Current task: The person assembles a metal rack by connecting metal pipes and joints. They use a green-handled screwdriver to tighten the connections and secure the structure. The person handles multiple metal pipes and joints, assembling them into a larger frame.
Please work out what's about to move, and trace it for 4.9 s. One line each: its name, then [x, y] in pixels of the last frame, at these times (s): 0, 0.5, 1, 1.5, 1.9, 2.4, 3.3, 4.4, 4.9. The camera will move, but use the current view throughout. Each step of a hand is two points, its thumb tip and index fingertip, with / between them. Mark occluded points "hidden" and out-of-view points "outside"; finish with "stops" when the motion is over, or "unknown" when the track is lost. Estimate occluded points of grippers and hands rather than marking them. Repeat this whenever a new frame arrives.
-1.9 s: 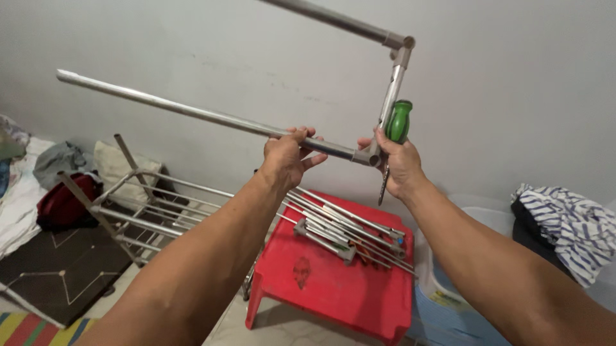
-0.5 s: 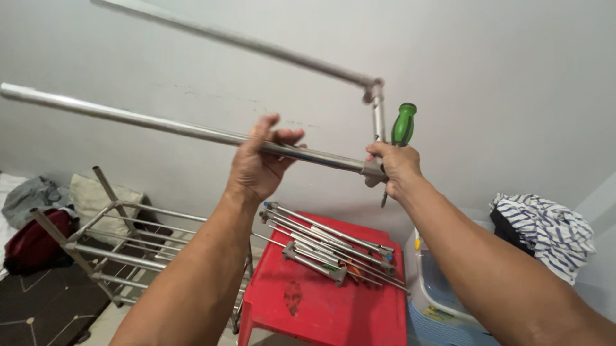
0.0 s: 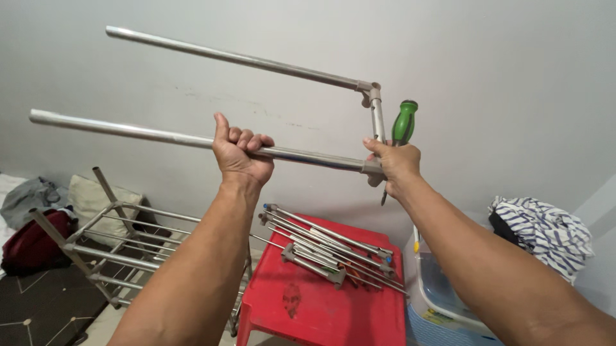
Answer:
green-handled screwdriver: [400, 140] [405, 138] [414, 136] [409, 144] [409, 145] [399, 167] [416, 155] [411, 155] [403, 151]
long steel pipe: [197, 142] [209, 141] [215, 154] [212, 144] [212, 144] [207, 126] [227, 161] [231, 170] [213, 152]
long steel pipe: [234, 59] [242, 51] [234, 29] [254, 52] [249, 48] [250, 97] [251, 34] [249, 45] [257, 80]
short steel pipe with two corner joints: [377, 131] [384, 126] [395, 110] [390, 133] [391, 132] [376, 168] [406, 128] [405, 128] [388, 150]
left hand: [208, 112]/[231, 141] [224, 122]/[238, 136] [226, 136]/[250, 146] [233, 127]/[248, 138] [237, 128]/[247, 137] [215, 102]/[240, 131] [231, 141]/[252, 154] [249, 155]/[263, 162] [223, 131]/[245, 156]
right hand: [366, 142]/[373, 146] [373, 144]/[378, 145] [382, 136]/[386, 140] [380, 148]/[382, 153] [381, 149]/[384, 154] [375, 167]/[376, 177] [389, 148]/[391, 156] [389, 145]/[391, 151] [381, 157]/[382, 163]

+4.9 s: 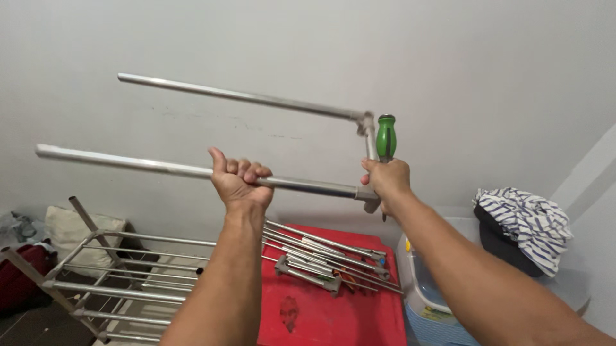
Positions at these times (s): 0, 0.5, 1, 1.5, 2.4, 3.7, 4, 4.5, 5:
green-handled screwdriver: [386, 154] [394, 150] [400, 152] [398, 160] [397, 158] [432, 172] [432, 174] [416, 182] [400, 202]
long steel pipe: [197, 172] [204, 168] [212, 178] [209, 159] [195, 166] [251, 192] [308, 208] [328, 219] [333, 241]
long steel pipe: [236, 96] [239, 82] [232, 53] [253, 89] [237, 84] [296, 103] [298, 115] [309, 137] [308, 161]
short steel pipe with two corner joints: [372, 154] [379, 148] [390, 131] [384, 157] [381, 153] [418, 163] [416, 167] [404, 177] [390, 198]
left hand: [206, 150]/[231, 173] [227, 148]/[236, 167] [229, 164]/[239, 170] [230, 141]/[236, 161] [220, 140]/[238, 169] [268, 193]/[270, 189] [315, 203]/[320, 208] [342, 219]/[337, 221] [344, 240]/[342, 242]
right hand: [365, 161]/[367, 167] [370, 159]/[373, 166] [375, 150]/[379, 155] [370, 164]/[372, 169] [371, 162]/[376, 169] [407, 173]/[411, 180] [407, 177]/[412, 183] [397, 186]/[401, 190] [384, 204]/[387, 209]

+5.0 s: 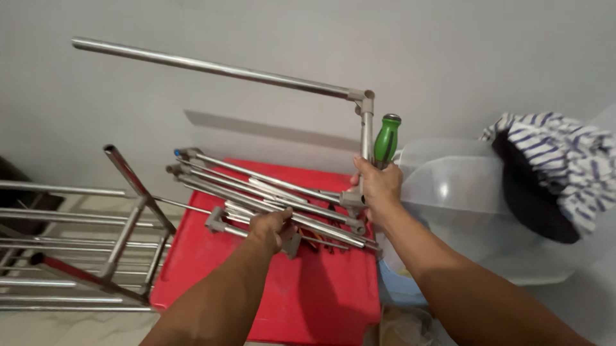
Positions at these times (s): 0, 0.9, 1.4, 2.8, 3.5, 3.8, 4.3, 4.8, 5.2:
green-handled screwdriver: [383, 154] [402, 167] [486, 115] outside outside outside outside outside outside
long steel pipe: [212, 68] [238, 97] outside outside hidden hidden outside outside hidden
short steel pipe with two corner joints: [367, 147] [386, 159] [442, 99] [437, 141] [464, 196] [441, 207] [456, 248] [418, 242] [401, 252]
left hand: [290, 209]/[287, 211] [290, 214]/[288, 217] outside/[330, 16] outside unknown
right hand: [356, 157]/[360, 166] [376, 171]/[380, 179] [436, 127]/[436, 147] outside unknown

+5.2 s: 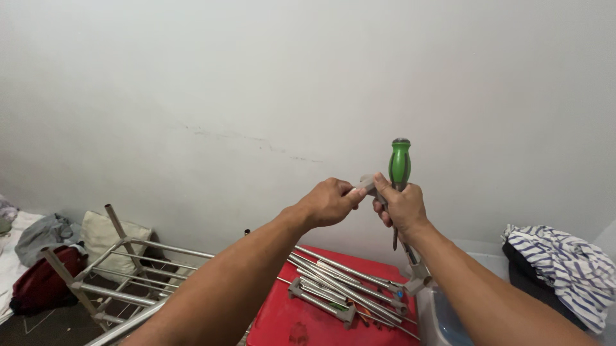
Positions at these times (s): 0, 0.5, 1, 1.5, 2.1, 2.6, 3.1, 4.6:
green-handled screwdriver: [398, 181] [401, 181] [400, 178] [427, 186] [418, 195] [421, 175] [460, 181] [426, 227]
long steel pipe: [149, 312] [142, 322] [352, 193] [267, 212] [215, 168] [221, 161] [221, 166] [340, 253]
short steel pipe with two corner joints: [402, 240] [404, 241] [403, 230] [418, 240] [400, 245] [405, 228] [428, 219] [397, 229]
left hand: [364, 191]/[353, 209] [369, 190]/[348, 215] [369, 190]/[345, 220] [369, 210]/[356, 193] [351, 174]/[347, 169] [350, 161]/[344, 157] [314, 170]/[318, 177] [368, 273]/[368, 281]
right hand: [377, 173]/[372, 195] [378, 174]/[375, 194] [380, 175]/[376, 192] [409, 172]/[401, 191] [407, 174]/[390, 196] [405, 157]/[394, 177] [452, 159]/[430, 175] [414, 217]/[413, 219]

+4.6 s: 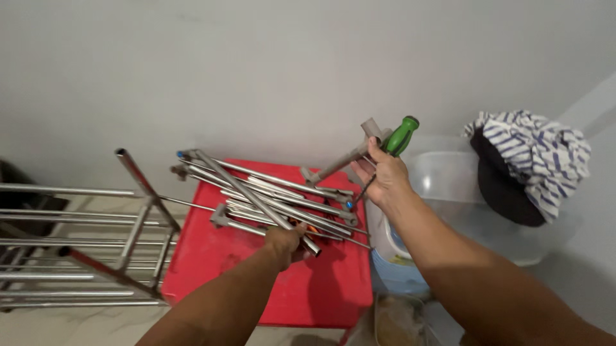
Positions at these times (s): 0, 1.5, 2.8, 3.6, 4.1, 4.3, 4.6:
green-handled screwdriver: [389, 154] [395, 173] [332, 203] [331, 202] [302, 210] [288, 224] [213, 284]
long steel pipe: [260, 205] [173, 222] stops
short steel pipe with two corner joints: [345, 160] [328, 168] [296, 202] [296, 198] [290, 212] stops
left hand: [305, 223]/[305, 233] [291, 169]/[296, 172] [257, 217]/[253, 208] [257, 222]/[256, 214] [280, 213]/[274, 205] [271, 220]/[269, 209] [182, 281]/[188, 272]
right hand: [372, 139]/[370, 142] [382, 159]/[372, 159] [319, 213]/[325, 208] [320, 214]/[325, 206] [296, 228]/[297, 212] [286, 252]/[284, 232] [230, 311]/[222, 272]

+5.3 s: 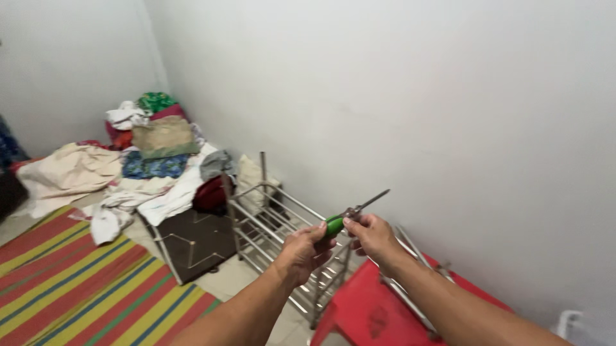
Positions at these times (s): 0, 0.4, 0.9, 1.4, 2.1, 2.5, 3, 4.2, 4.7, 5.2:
green-handled screwdriver: [350, 213] [309, 206] [336, 203] [343, 258] [340, 193] [329, 159] [352, 125] [393, 142] [397, 147] [510, 182]
multi-tier metal rack: [284, 240] [284, 240] [284, 240] [288, 235] [291, 209] [290, 203] [303, 185] [301, 162] [298, 159] [335, 166]
left hand: [325, 224]/[326, 227] [290, 221]/[291, 221] [296, 205]/[296, 204] [313, 200]/[314, 200] [311, 180]/[311, 179] [301, 167]/[301, 166] [294, 167]/[296, 158] [299, 157]/[303, 150] [295, 156]/[300, 149] [346, 169]/[351, 160]
right hand: [347, 219]/[348, 225] [303, 204]/[305, 212] [323, 204]/[327, 201] [332, 255]/[335, 248] [332, 196]/[338, 198] [318, 158]/[324, 160] [340, 121]/[342, 123] [381, 130]/[385, 132] [386, 134]/[390, 137] [497, 159]/[500, 162]

